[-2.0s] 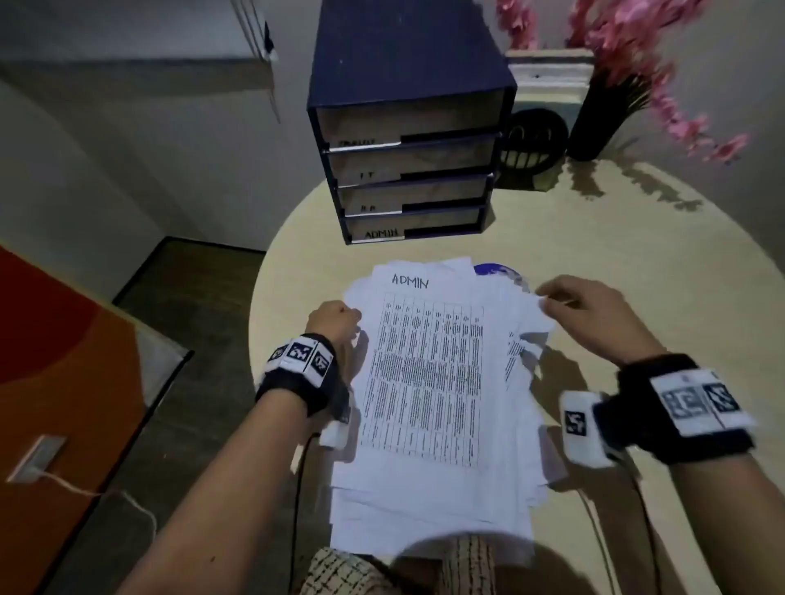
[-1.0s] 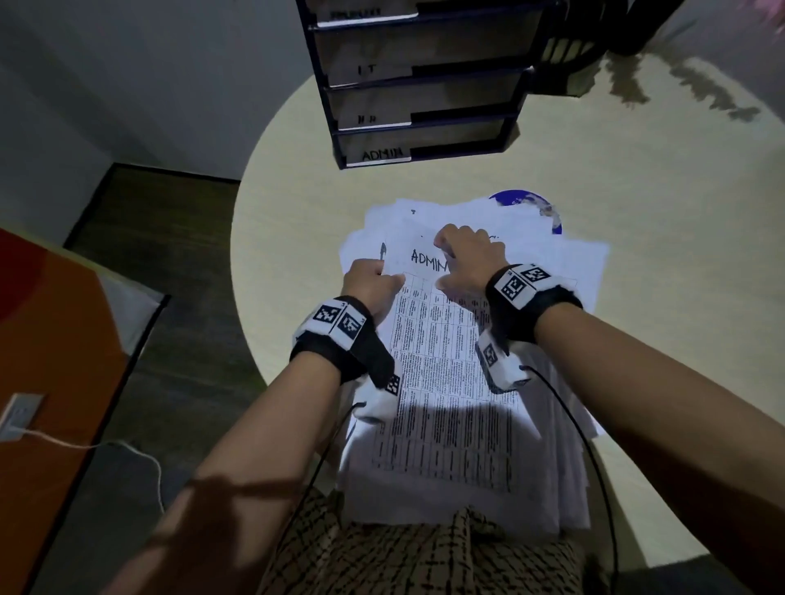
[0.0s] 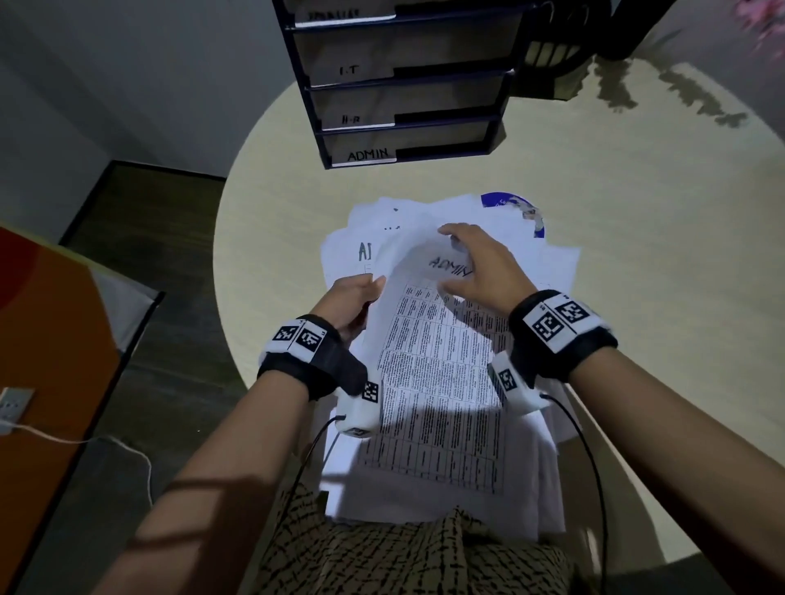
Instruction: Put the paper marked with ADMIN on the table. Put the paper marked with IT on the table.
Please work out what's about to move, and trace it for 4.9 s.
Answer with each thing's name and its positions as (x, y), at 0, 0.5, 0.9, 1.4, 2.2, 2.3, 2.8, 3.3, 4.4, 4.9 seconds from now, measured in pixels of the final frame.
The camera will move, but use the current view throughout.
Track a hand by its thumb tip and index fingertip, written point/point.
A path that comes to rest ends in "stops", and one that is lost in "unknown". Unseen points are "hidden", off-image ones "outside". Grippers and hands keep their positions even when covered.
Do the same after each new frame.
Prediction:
printed sheets marked ADMIN: (435, 374) (427, 401) (442, 379) (572, 143) (582, 193) (578, 200) (563, 209) stops
printed sheet marked HR: hidden (386, 376) (386, 376) (386, 376) (386, 376) (386, 376) (390, 385) (394, 375) (396, 401) (395, 396)
left hand: (394, 279)/(384, 283) (367, 258)/(372, 253) (419, 286)/(418, 287) (487, 103)/(477, 99) (483, 298)/(464, 244) (472, 269)/(436, 223) (364, 292)/(351, 249) (330, 279)/(312, 281) (331, 273)/(334, 257) (328, 268)/(317, 226)
right hand: (438, 285)/(439, 232) (458, 326)/(445, 322) (457, 255)/(455, 216) (638, 230)/(621, 227) (631, 244)/(637, 243) (629, 252)/(660, 237) (409, 283)/(405, 236) (419, 274)/(407, 243) (441, 331)/(411, 326) (424, 320)/(406, 306)

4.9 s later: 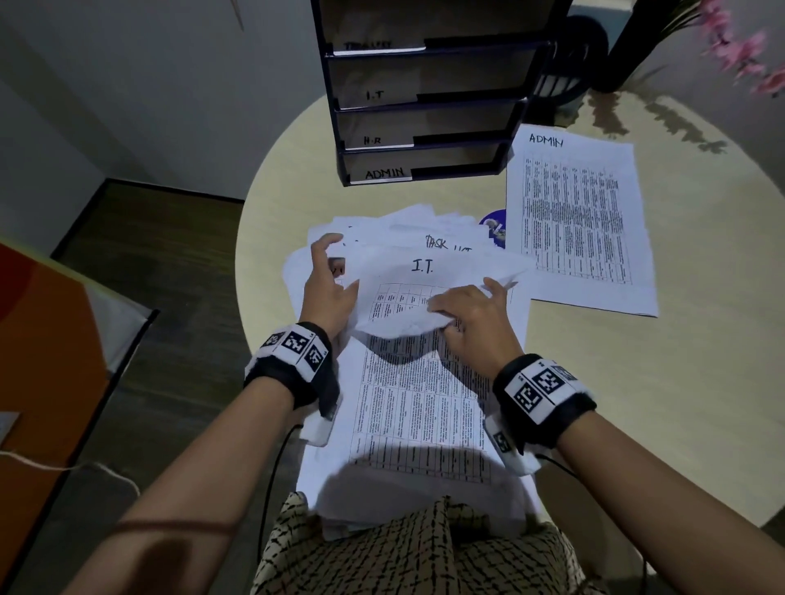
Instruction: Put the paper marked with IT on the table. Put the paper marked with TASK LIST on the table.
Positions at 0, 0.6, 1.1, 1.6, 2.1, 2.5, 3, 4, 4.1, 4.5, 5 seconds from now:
printed sheets marked IT: (417, 294) (422, 264) (446, 219) (696, 24) (768, 218) (704, 229) (715, 226) stops
printed sheets marked TASK LIST: hidden hidden hidden hidden hidden hidden hidden (402, 279) (402, 279) (415, 296) (420, 284)
printed sheet marked HR: (420, 405) (423, 393) (423, 389) (457, 384) (457, 384) (457, 384) (457, 384) (428, 402) (429, 403) (418, 416) (420, 402)
left hand: (354, 279)/(344, 239) (376, 270)/(367, 280) (386, 223)/(383, 223) outside (603, 322)/(613, 265) (584, 301)/(595, 256) (454, 286)/(435, 251) (397, 322)/(408, 321) (384, 310)/(396, 304) (402, 307)/(398, 310) (378, 319)/(370, 329)
right hand: (449, 329)/(431, 315) (450, 290)/(438, 242) (474, 282)/(463, 265) (718, 129)/(713, 127) outside (779, 259)/(784, 256) (567, 256)/(563, 241) (479, 259)/(480, 241) (477, 270)/(465, 253) (453, 311)/(436, 313) (449, 249)/(453, 276)

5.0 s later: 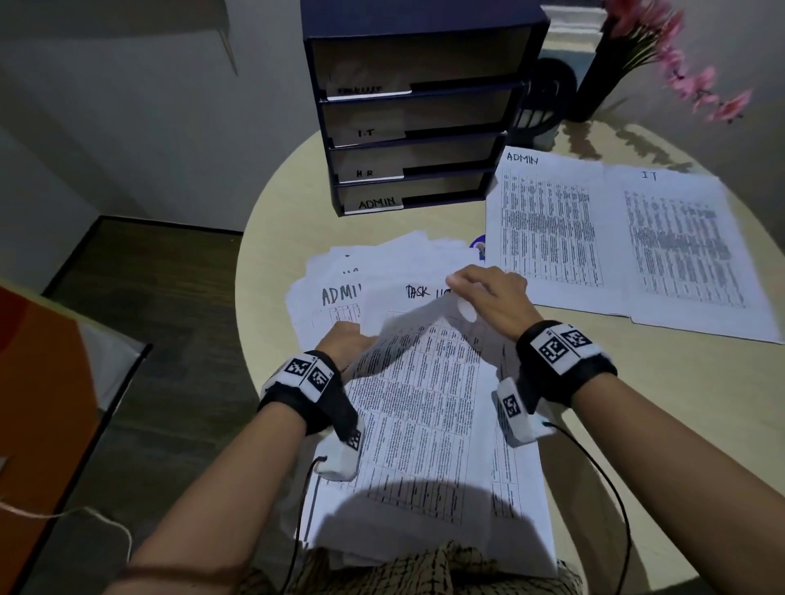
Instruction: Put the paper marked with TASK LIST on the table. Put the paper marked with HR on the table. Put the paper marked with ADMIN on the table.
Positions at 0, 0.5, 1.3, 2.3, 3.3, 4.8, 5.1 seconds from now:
printed sheets marked TASK LIST: (417, 307) (417, 197) (707, 289) (711, 373) stops
printed sheet marked HR: (423, 423) (404, 424) (408, 402) (464, 381) (564, 353) stops
printed sheets marked ADMIN: (337, 309) (337, 309) (337, 309) (337, 309) (337, 309) (378, 376) (389, 382)
left hand: (378, 342)/(371, 353) (344, 145)/(348, 157) (484, 291)/(460, 257) (384, 278)/(363, 286) (443, 400)/(452, 350) (305, 294)/(294, 306) (293, 291)/(289, 298)
right hand: (444, 272)/(449, 298) (441, 286)/(451, 310) outside/(781, 315) (500, 307)/(501, 313) (622, 329)/(627, 332) (458, 280)/(454, 292) (476, 300)/(462, 288)

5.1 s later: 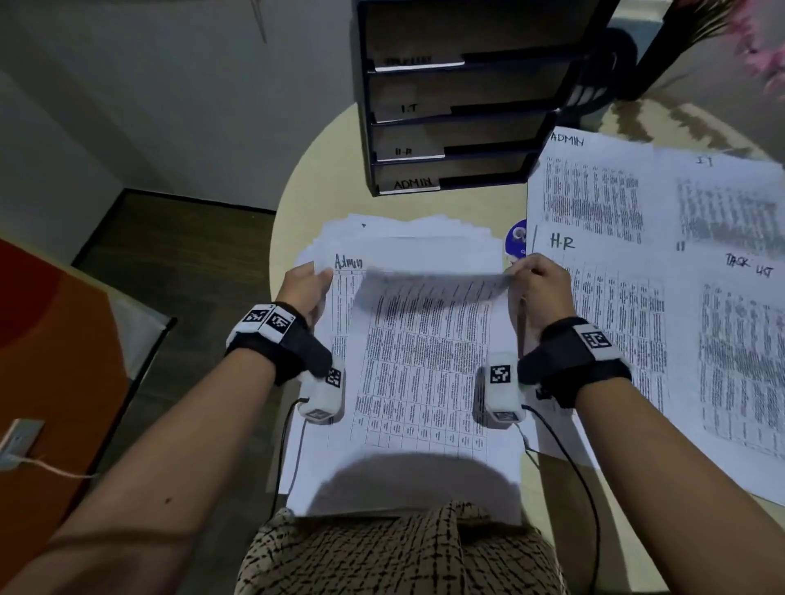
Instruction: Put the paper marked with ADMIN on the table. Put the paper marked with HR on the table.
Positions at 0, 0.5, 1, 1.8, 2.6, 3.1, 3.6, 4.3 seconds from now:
printed sheets marked ADMIN: (423, 368) (413, 368) (516, 182) (669, 101) (611, 188) stops
printed sheets marked HR: hidden hidden (419, 348) (419, 348) (419, 348) (404, 349) (422, 320) (412, 338)
left hand: (329, 272)/(323, 279) (349, 256)/(365, 278) (459, 121)/(439, 127) (568, 237)/(576, 236) (484, 205)/(471, 175) (382, 302)/(365, 272) (356, 247)/(358, 244) (324, 242)/(336, 256)
right hand: (517, 288)/(507, 275) (484, 278)/(490, 263) (584, 239)/(577, 225) (719, 153)/(703, 148) (592, 226)/(578, 222) (453, 298)/(461, 284) (497, 275)/(488, 266) (505, 325)/(492, 331)

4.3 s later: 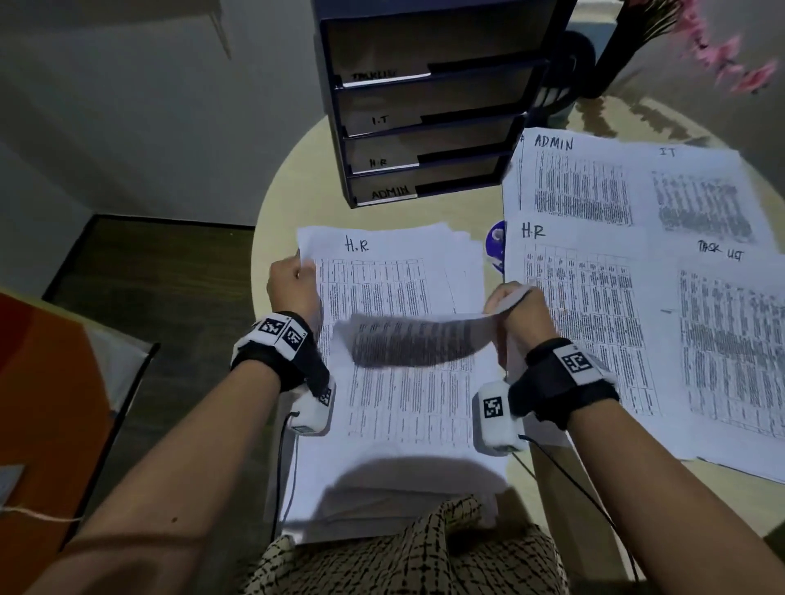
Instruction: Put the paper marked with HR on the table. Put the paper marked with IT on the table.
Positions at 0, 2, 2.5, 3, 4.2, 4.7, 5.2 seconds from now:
printed sheets marked HR: (402, 350) (579, 355) stops
printed sheets marked IT: hidden (407, 342) (404, 367) (412, 368) (423, 262) (743, 88) outside
left hand: (306, 259)/(319, 272) (345, 297)/(342, 294) (316, 308)/(339, 290) (349, 297)/(357, 291) (384, 214)/(361, 218) (606, 220)/(595, 229) (701, 281)/(672, 229)
right hand: (493, 327)/(480, 334) (535, 271)/(549, 249) (478, 297)/(470, 283) (472, 297)/(466, 287) (499, 264)/(496, 261) outside outside

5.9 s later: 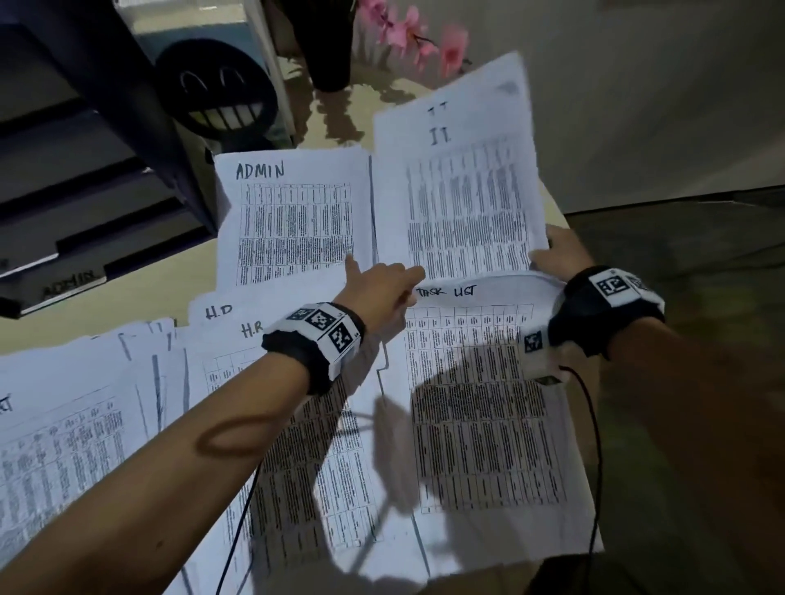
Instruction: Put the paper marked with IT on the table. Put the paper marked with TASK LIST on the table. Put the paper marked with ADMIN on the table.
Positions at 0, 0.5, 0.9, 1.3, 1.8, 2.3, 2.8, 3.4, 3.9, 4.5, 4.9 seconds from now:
printed sheets marked IT: (460, 196) (449, 217) stops
printed sheets marked TASK LIST: (67, 472) (67, 472) (67, 472) (78, 533) (71, 526) (104, 508) (55, 576) (211, 391) (514, 407) (464, 449) (464, 449)
printed sheet marked ADMIN: hidden hidden hidden hidden hidden hidden hidden (53, 552) (53, 552) (95, 555) (62, 584)
left hand: (394, 292)/(402, 296) (409, 297)/(408, 258) (88, 324)/(80, 312) outside outside outside outside (59, 412)/(58, 389) (114, 443)/(67, 393) (50, 415)/(46, 426) outside
right hand: (536, 257)/(524, 250) (534, 212)/(542, 199) (211, 359)/(199, 363) (103, 467)/(129, 444) (148, 439)/(141, 422) (208, 414)/(183, 421) (156, 451)/(151, 440) (306, 323)/(284, 306) (568, 348)/(580, 353) (100, 462)/(128, 399) (112, 479)/(110, 465)

